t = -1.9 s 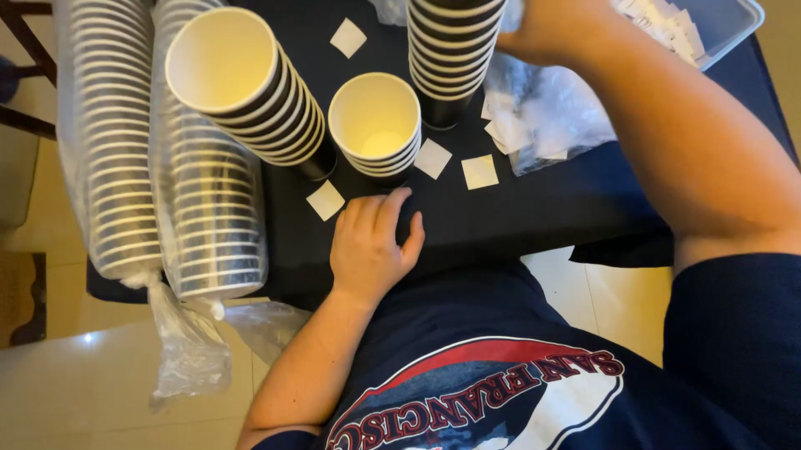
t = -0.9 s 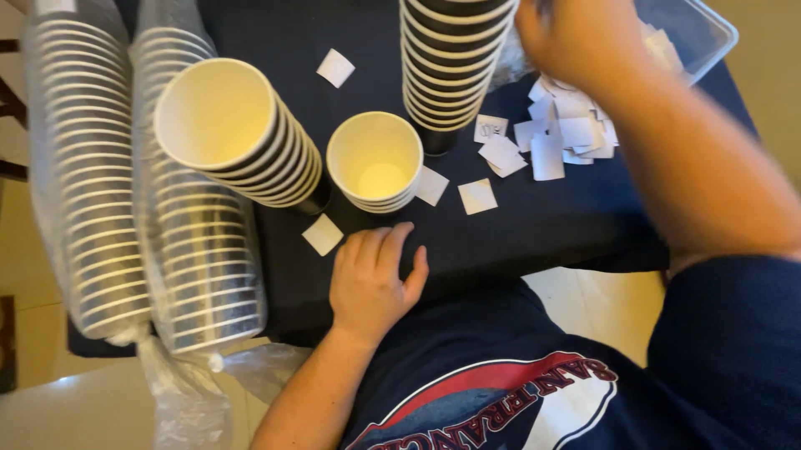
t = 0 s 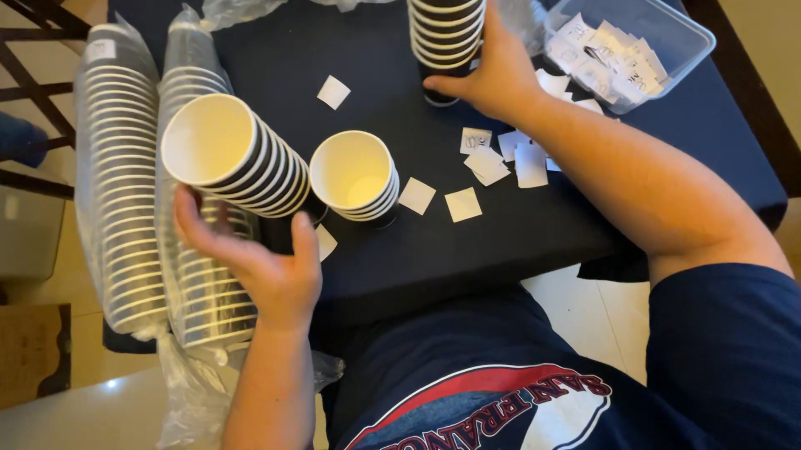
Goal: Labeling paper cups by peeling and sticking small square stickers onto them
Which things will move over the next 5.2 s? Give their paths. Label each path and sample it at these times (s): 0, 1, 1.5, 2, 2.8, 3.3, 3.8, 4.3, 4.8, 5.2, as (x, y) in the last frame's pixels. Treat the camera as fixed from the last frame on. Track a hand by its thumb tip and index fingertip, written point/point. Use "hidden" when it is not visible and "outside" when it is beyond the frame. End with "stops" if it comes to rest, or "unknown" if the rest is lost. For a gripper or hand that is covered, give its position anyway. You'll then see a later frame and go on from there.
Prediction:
tall stack of black paper cups: (446, 40) (433, 75) stops
medium stack of black paper cups: (244, 162) (265, 64) (293, 98) stops
short stack of black paper cups: (354, 174) (359, 53) (360, 82) stops
single black paper cup: (376, 219) (374, 106) (374, 114) stops
square white logo sticker: (476, 140) (476, 140) (476, 140) (476, 140) (476, 140) (474, 139) (444, 115) (444, 119) stops
left hand: (300, 215)/(185, 196) (320, 104)/(233, 86) (293, 133)/(196, 133) (333, 178)/(288, 161) (464, 186)/(462, 174) (453, 160)/(451, 147) (427, 115)/(426, 116) stops
right hand: (428, 85)/outside (359, 115)/(384, 58) (475, 140)/(467, 113) (513, 271)/(497, 275) (560, 158)/(555, 135) (475, 136)/(477, 128) (445, 121)/(439, 104) (446, 125)/(436, 109) stops

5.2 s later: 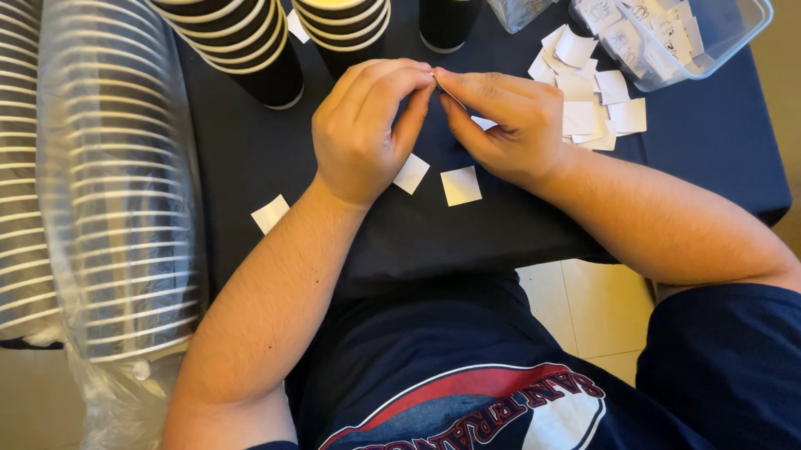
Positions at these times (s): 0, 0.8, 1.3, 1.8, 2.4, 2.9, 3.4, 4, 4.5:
square white logo sticker: (446, 86) (451, 81) (443, 80) (442, 84) (458, 91) (464, 93) (459, 95) stops
left hand: (425, 71)/(424, 78) (433, 77)/(433, 79) (430, 75)/(430, 74) (430, 79)/(433, 79) (431, 81)/(431, 80) (436, 101)/(439, 100) (433, 102)/(438, 106) stops
right hand: (448, 90)/(440, 76) (453, 84)/(450, 57) (452, 87)/(444, 71) (455, 90)/(444, 79) (462, 87)/(450, 69) (461, 93)/(455, 39) (456, 93)/(453, 45) (454, 96)/(453, 52) (455, 95)/(452, 53)

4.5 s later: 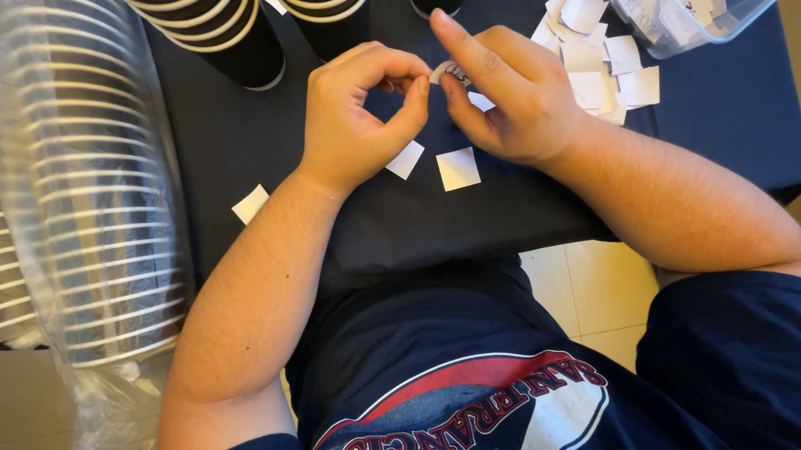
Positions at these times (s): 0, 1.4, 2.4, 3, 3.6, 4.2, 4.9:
square white logo sticker: (449, 71) (441, 80) (433, 97) (430, 118) (451, 91) outside (481, 12)
left hand: (422, 81)/(426, 89) (416, 86)/(423, 91) (418, 84)/(421, 94) (429, 99)/(429, 116) (411, 95)/(414, 103) (399, 52)/outside (395, 46)/outside
right hand: (448, 69)/(442, 19) (441, 73)/(437, 30) (449, 77)/(420, 71) (441, 97)/(432, 79) (478, 76)/(469, 76) outside (509, 8)/(486, 6)

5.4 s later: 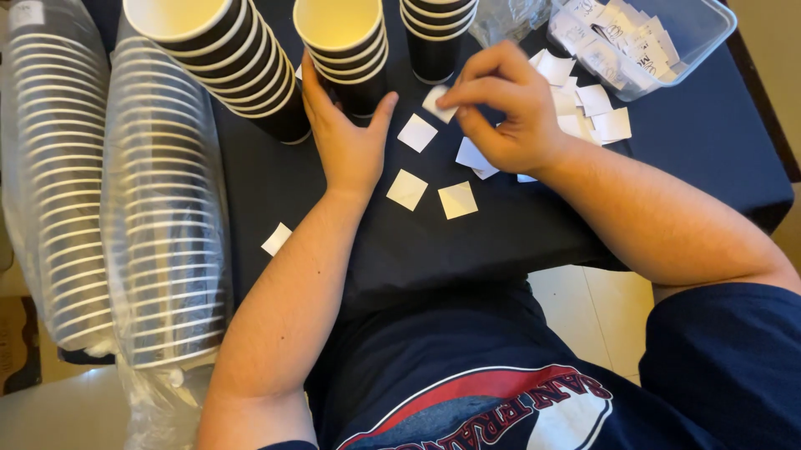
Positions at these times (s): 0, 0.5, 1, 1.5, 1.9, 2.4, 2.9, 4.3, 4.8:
short stack of black paper cups: (342, 35) (328, 31) (382, 38) (398, 43) (401, 45) (417, 48) (448, 79) (569, 46) (496, 83)
single black paper cup: (357, 95) (382, 91) (406, 124) (409, 123) (409, 121) (431, 135) (437, 162) (368, 69) (360, 47)
square white logo sticker: (441, 103) (435, 138) (442, 149) (431, 134) (431, 128) (441, 136) (447, 170) (397, 94) (392, 91)
left hand: (391, 96)/(307, 54) (357, 106)/(350, 58) (372, 103)/(396, 73) (380, 100)/(404, 61) (413, 129)/(396, 66) (427, 144)/(428, 86) (452, 193)/(443, 98) (388, 91)/(322, 31) (456, 178)/(408, 72)
right hand: (463, 93)/(443, 96) (447, 127)/(442, 124) (439, 141)/(428, 116) (436, 128)/(445, 115) (432, 122)/(447, 110) (470, 97)/(472, 103) (453, 132)/(475, 39) (514, 94)/outside (463, 169)/(519, 32)

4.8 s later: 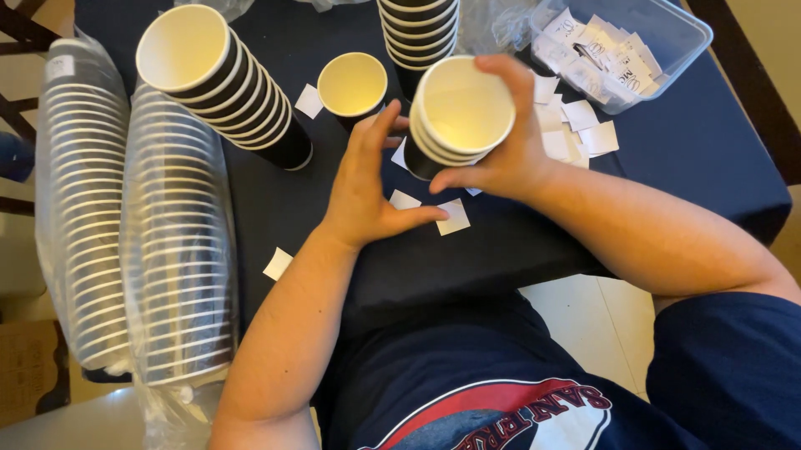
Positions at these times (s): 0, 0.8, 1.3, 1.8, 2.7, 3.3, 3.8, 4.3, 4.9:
short stack of black paper cups: (458, 115) (303, 130) (350, 135) (349, 138) (320, 146) stops
square white logo sticker: (473, 165) (470, 159) (465, 124) (464, 107) (429, 156) (424, 166) (424, 180) (427, 184) (431, 186)
square white logo sticker: (481, 179) (474, 177) (472, 143) (455, 133) stops
left hand: (441, 199)/(387, 105) (344, 161)/(238, 122) (374, 167)/(331, 117) (396, 155)/(337, 122) (439, 183)/(431, 174) (417, 161)/(411, 163) (410, 168)/(407, 164) (413, 173)/(408, 169) (415, 174)/(410, 171)
right hand: (444, 191)/(485, 66) (463, 183)/(466, 152) (468, 112)/(463, 116) (476, 99)/(469, 97) (436, 150)/(438, 152) (431, 171)/(422, 162) (426, 179)/(413, 164) (428, 176)/(413, 168) (431, 177)/(417, 170)

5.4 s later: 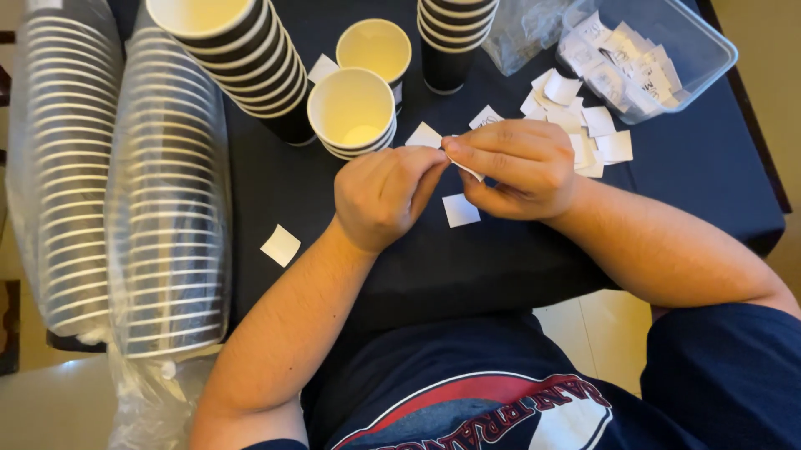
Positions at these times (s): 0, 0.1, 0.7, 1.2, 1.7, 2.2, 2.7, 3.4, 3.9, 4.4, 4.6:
right hand: (459, 158)/(447, 150) (459, 157)/(447, 147) (459, 158)/(445, 148) (457, 166)/(445, 155) (457, 167)/(445, 153) (457, 169)/(444, 157) (459, 170)/(443, 162) (459, 196)/(441, 162) (465, 187)/(444, 155) (495, 188)/(445, 151) (464, 172)/(440, 150)

